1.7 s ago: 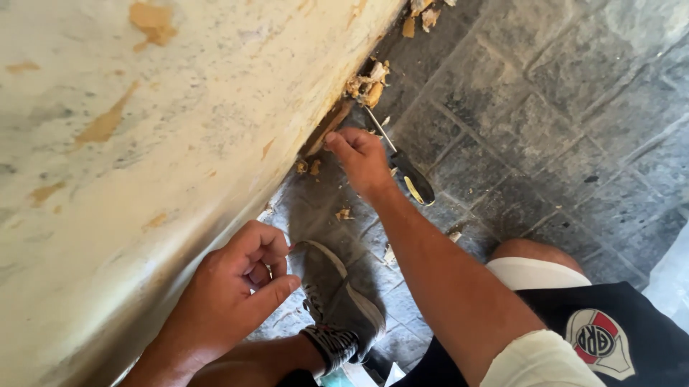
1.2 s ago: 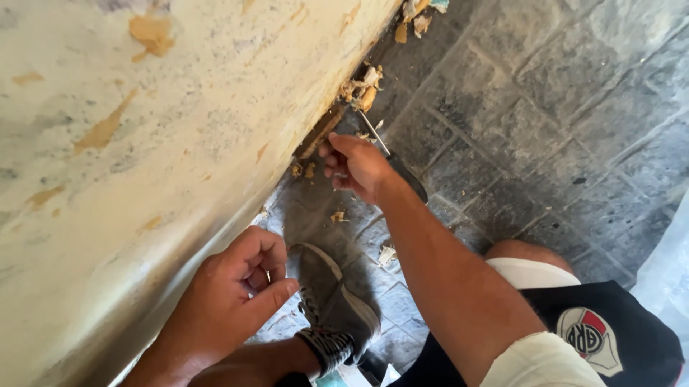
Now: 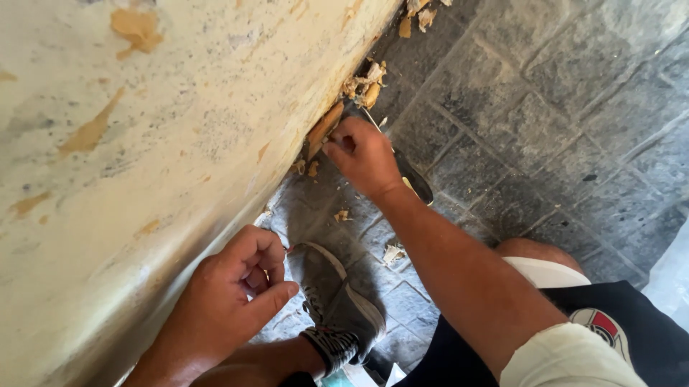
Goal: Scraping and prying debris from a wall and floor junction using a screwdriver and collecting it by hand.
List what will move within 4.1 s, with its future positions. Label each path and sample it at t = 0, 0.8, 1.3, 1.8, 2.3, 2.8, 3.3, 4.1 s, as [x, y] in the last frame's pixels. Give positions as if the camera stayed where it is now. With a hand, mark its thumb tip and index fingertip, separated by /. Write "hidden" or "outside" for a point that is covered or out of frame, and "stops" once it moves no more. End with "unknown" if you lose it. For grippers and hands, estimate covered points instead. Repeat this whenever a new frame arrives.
left hand: [291, 289]/[283, 269] [292, 285]/[283, 274] [293, 283]/[279, 279] [292, 288]/[280, 279] [289, 285]/[277, 279] [294, 284]/[277, 281] [298, 289]/[282, 285] [323, 258]/[326, 243]
right hand: [330, 148]/[339, 144] [331, 135]/[328, 151] [331, 134]/[329, 151] [331, 140]/[341, 148] [328, 142]/[344, 149] [351, 132]/[340, 132] [346, 99]/[315, 123] [390, 163]/[397, 146]

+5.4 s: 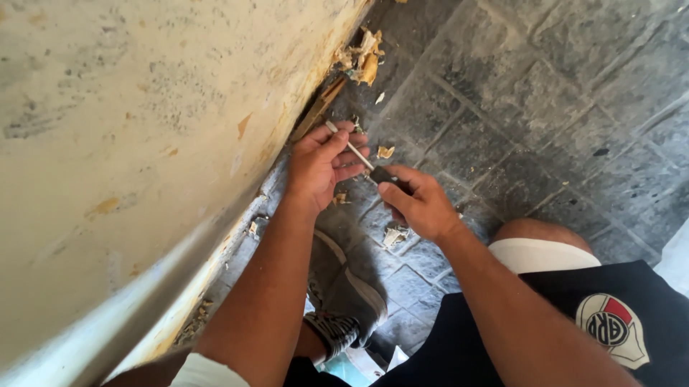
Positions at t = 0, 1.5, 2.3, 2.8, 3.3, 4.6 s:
black and yellow screwdriver: [378, 174] [378, 176] [383, 169] [378, 175] [380, 171] [464, 79]
small square wooden block: [320, 106] [320, 106] [320, 106] [320, 106] [320, 106] [415, 155]
left hand: [345, 132]/[349, 125] [342, 125]/[347, 123] [336, 122]/[344, 117] [320, 115]/[333, 114] [322, 113]/[334, 113] [425, 177]/[426, 186]
right hand: [382, 188]/[377, 176] [385, 173]/[380, 191] [384, 177]/[390, 174] [374, 184]/[376, 183] [378, 177]/[384, 177] [435, 114]/[431, 120]

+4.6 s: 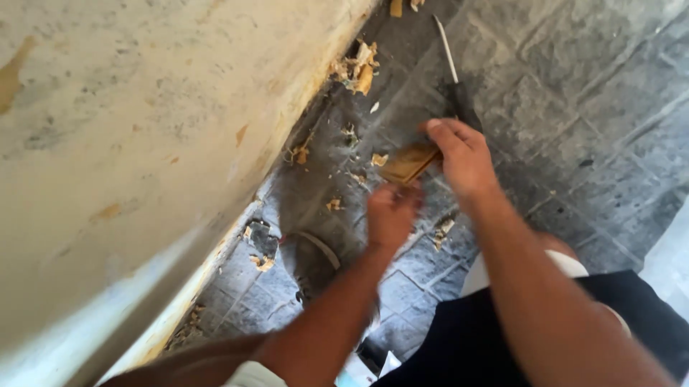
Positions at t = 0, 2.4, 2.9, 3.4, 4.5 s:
black and yellow screwdriver: [459, 90] [459, 90] [469, 161] [488, 221] outside
small square wooden block: [409, 163] [553, 76] [489, 50] stops
left hand: [419, 185]/[420, 194] outside unknown
right hand: [430, 124]/[425, 129] [517, 124]/[595, 90] [450, 200]/[448, 180] [455, 256]/[458, 241] outside

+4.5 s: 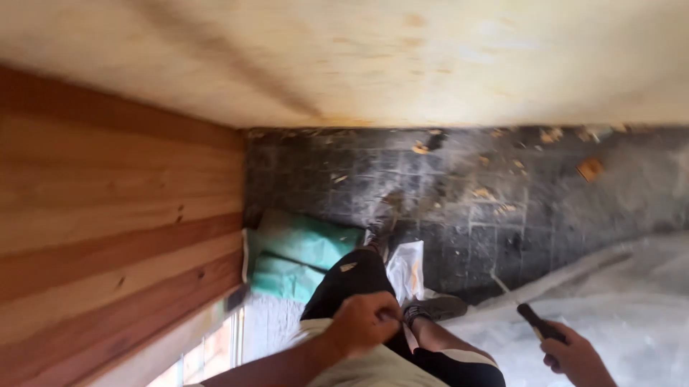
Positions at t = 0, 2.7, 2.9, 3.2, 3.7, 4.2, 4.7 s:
black and yellow screwdriver: [524, 310] hidden [320, 168] [292, 164] [277, 170] [270, 195] [270, 198]

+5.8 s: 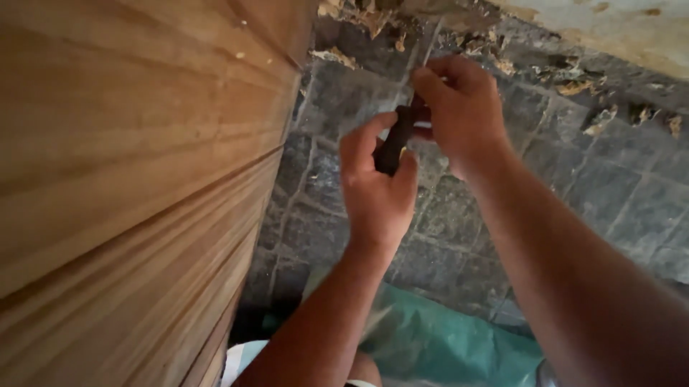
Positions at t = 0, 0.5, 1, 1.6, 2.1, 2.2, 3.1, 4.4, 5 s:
black and yellow screwdriver: [406, 114] [404, 108] [402, 105] [410, 103] [401, 101] [397, 95] [385, 103] [403, 106] [401, 106]
left hand: [404, 153]/[393, 118] [401, 146]/[392, 112] [406, 123]/[390, 111] [388, 128]/[395, 137] [380, 135]/[378, 144] [394, 139]/[378, 130] [351, 165]/[367, 152] [397, 139]/[376, 129] [385, 131]/[404, 157]
right hand: [419, 70]/[415, 82] [418, 65]/[416, 70] [426, 99]/[419, 97] [416, 77]/[405, 81] [413, 57]/[404, 67] [412, 53]/[403, 73] [415, 46]/[404, 64] [427, 30]/[423, 49] [430, 30]/[429, 16]

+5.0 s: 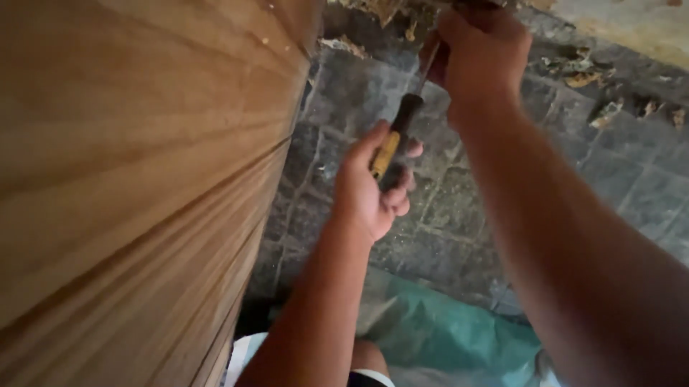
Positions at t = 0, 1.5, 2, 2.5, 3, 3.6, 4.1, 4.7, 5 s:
black and yellow screwdriver: [411, 103] [354, 211] stops
left hand: [397, 128]/[415, 154] [352, 230]/[331, 220] [353, 231]/[332, 220] stops
right hand: [443, 28]/[442, 14] [455, 15]/[438, 18] [465, 19]/[439, 9] [462, 16]/[442, 17] [458, 15]/[440, 22] [462, 14]/[445, 17] [460, 17]/[432, 14] [463, 16]/[439, 25] [457, 17]/[441, 11]

